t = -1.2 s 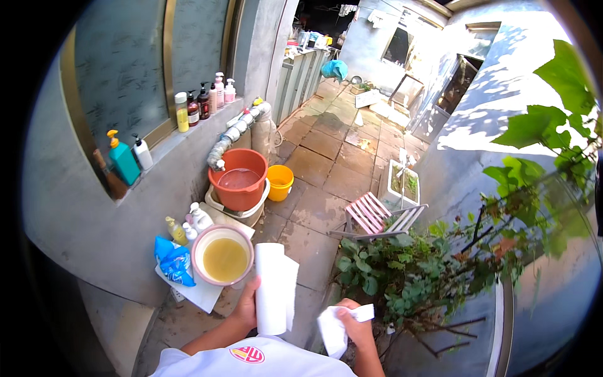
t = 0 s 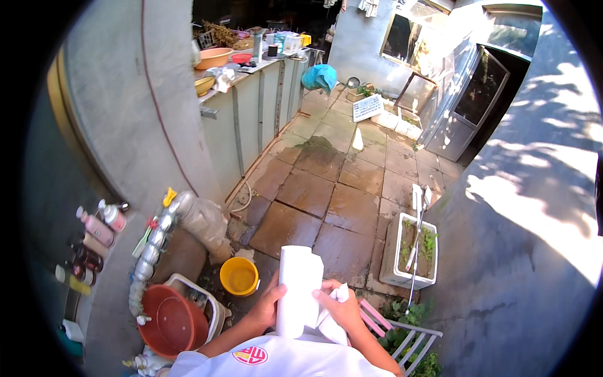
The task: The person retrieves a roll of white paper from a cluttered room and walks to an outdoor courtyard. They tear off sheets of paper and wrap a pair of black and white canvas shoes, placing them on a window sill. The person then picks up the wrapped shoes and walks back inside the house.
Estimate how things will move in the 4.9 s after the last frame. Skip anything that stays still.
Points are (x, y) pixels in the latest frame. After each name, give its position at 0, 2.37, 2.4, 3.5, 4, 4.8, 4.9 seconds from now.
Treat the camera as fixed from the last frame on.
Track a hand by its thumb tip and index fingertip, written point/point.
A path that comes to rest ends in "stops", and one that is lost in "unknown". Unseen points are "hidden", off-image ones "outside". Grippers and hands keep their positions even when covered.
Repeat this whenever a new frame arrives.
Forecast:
white paper roll: (296, 290) (425, 104) (426, 104) (466, 113) (484, 124) (497, 136) (499, 137)
crumpled white paper sheet: (334, 319) (454, 124) (454, 125) (468, 118) (485, 129) (504, 144) (505, 146)
rectangular white paper sheet: hidden (439, 112) (440, 113) hidden hidden (501, 142) (502, 144)
left hand: (281, 286)/(297, 273) (421, 99)/(426, 105) (423, 99)/(428, 105) (466, 107)/(469, 116) (480, 120)/(486, 125) (497, 135)/(498, 137) (499, 135)/(500, 140)
right hand: (313, 294)/(316, 291) (452, 122)/(454, 124) (454, 122)/(455, 124) (466, 115)/(465, 117) (479, 127)/(477, 130) (501, 142)/(501, 142) (503, 144)/(503, 144)

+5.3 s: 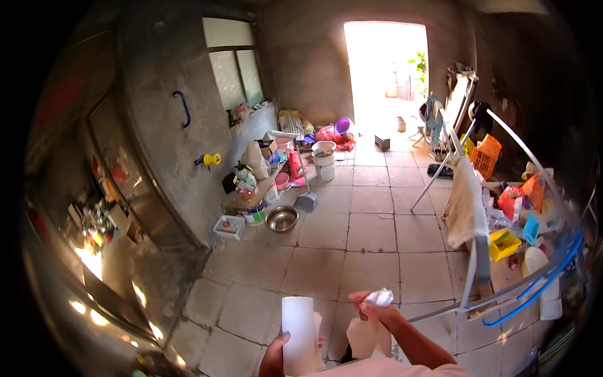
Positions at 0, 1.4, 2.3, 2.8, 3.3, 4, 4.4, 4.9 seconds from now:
white paper roll: (299, 335) (350, 150) (388, 122) (397, 112) (412, 115) (424, 122) (425, 125) (423, 121)
crumpled white paper sheet: (381, 302) (369, 138) (397, 114) hidden hidden (421, 122) stops
rectangular white paper sheet: (366, 337) (377, 142) (394, 117) (406, 111) (414, 116) (426, 122) (426, 123) (426, 119)
left hand: (288, 333)/(309, 325) (353, 132)/(362, 138) (379, 112)/(382, 118) (377, 117)/(379, 120) (383, 107)/(384, 108) (390, 105)/(390, 107) (393, 104)/(393, 106) (388, 103)/(388, 104)
right hand: (362, 310)/(352, 301) (364, 137)/(361, 138) (391, 114)/(395, 114) (400, 108)/(403, 108) (412, 114)/(416, 113) (423, 120)/(427, 120) stops

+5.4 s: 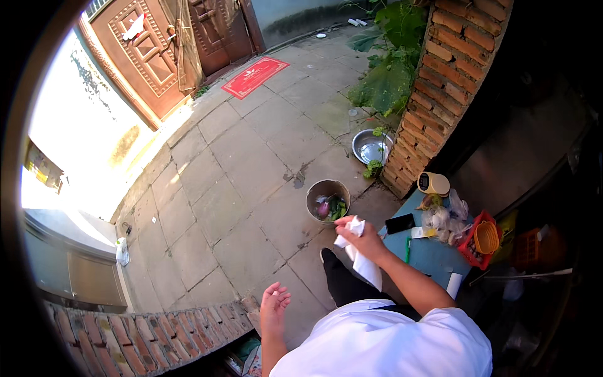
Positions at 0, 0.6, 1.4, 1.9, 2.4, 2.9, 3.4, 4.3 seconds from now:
crumpled white paper sheet: (352, 234) (217, 180) (204, 130) (221, 90) (255, 50) (281, 28) (304, 12) (338, 2)
rectangular white paper sheet: (367, 265) (233, 196) (206, 122) (247, 69) (269, 40) (291, 25) (315, 11) (347, 2)
left hand: (275, 292)/(277, 285) (218, 191)/(222, 188) (200, 127)/(207, 126) (218, 92)/(221, 85) (258, 46)/(262, 46) (287, 25)/(287, 27) (305, 10)/(305, 10) (342, 0)/(343, 2)
right hand: (342, 231)/(341, 225) (207, 176)/(210, 171) (210, 104)/(213, 108) (254, 55)/(260, 58) (272, 33)/(278, 32) (294, 20)/(304, 18) (322, 8)/(327, 8) (355, 1)/(354, 3)

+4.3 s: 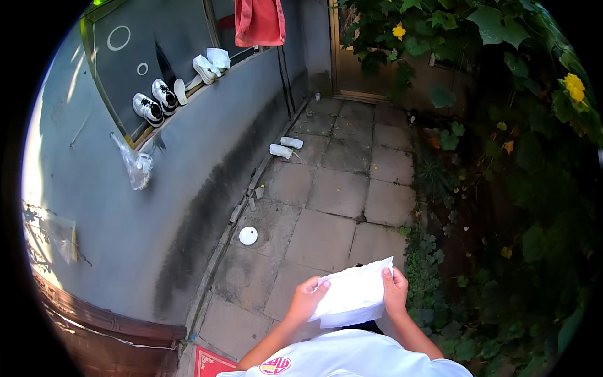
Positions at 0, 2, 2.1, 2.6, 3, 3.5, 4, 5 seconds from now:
crumpled white paper sheet: (318, 303) (305, 54) (303, 52) (274, 36) (269, 32) stops
rectangular white paper sheet: (355, 295) (315, 54) (313, 52) (289, 35) (278, 30) (276, 31) stops
left hand: (327, 283)/(331, 284) (305, 50)/(305, 51) (304, 48)/(303, 50) (282, 31)/(280, 33) (272, 27)/(270, 28) (269, 28)/(269, 29) stops
right hand: (384, 269)/(379, 277) (321, 48)/(320, 48) (319, 46)/(319, 46) (293, 30)/(294, 28) (279, 25)/(279, 24) (276, 28)/(274, 26) stops

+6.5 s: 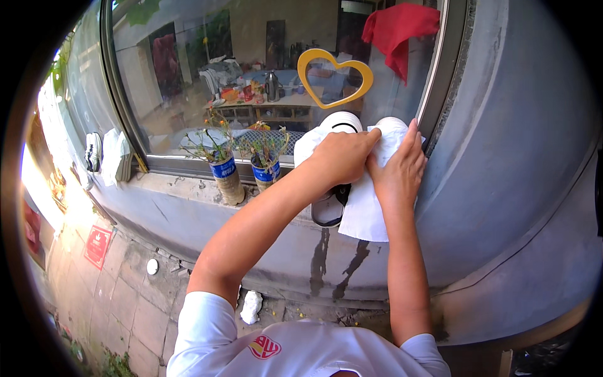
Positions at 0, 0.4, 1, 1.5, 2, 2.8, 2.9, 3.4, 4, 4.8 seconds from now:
rectangular white paper sheet: (372, 186) (389, 184) (391, 180) (389, 182) (389, 181) (389, 184) (390, 184) (390, 184) (388, 174) (388, 176)
left hand: (361, 157)/(371, 143) (360, 164)/(370, 141) (366, 180)/(367, 142) (360, 181)/(368, 137) stops
right hand: (371, 152)/(417, 122) (371, 181)/(397, 137) (369, 192)/(407, 164) (416, 168)/(420, 145) (389, 164)/(399, 131) (378, 179)/(386, 141) (386, 176)/(396, 137) (416, 172)/(425, 141) (365, 214)/(415, 188) (359, 218)/(413, 200)

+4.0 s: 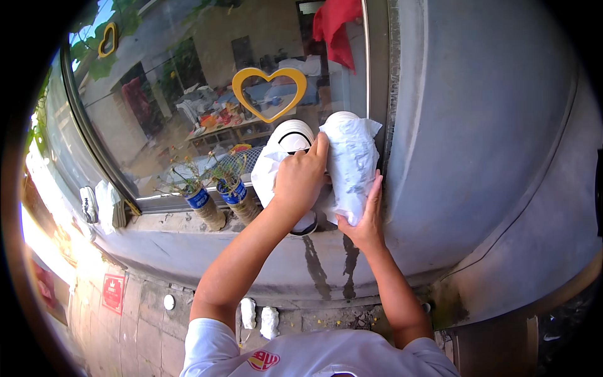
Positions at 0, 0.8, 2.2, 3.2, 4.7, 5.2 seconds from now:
crumpled white paper sheet: (266, 172) (266, 172) (273, 176) (277, 181) (272, 177) (268, 179)
rectangular white paper sheet: (351, 170) (352, 172) (359, 162) (360, 157) (350, 178) (350, 178)
left hand: (324, 180)/(320, 137) (323, 180)/(320, 138) (326, 176)/(321, 136) (326, 166)/(322, 136) (318, 165)/(322, 135) (327, 164)/(323, 128)
right hand: (339, 214)/(382, 177) (336, 219)/(385, 190) (348, 226)/(340, 212) (358, 218)/(343, 214) (365, 151)/(371, 127) (371, 151)/(377, 125)

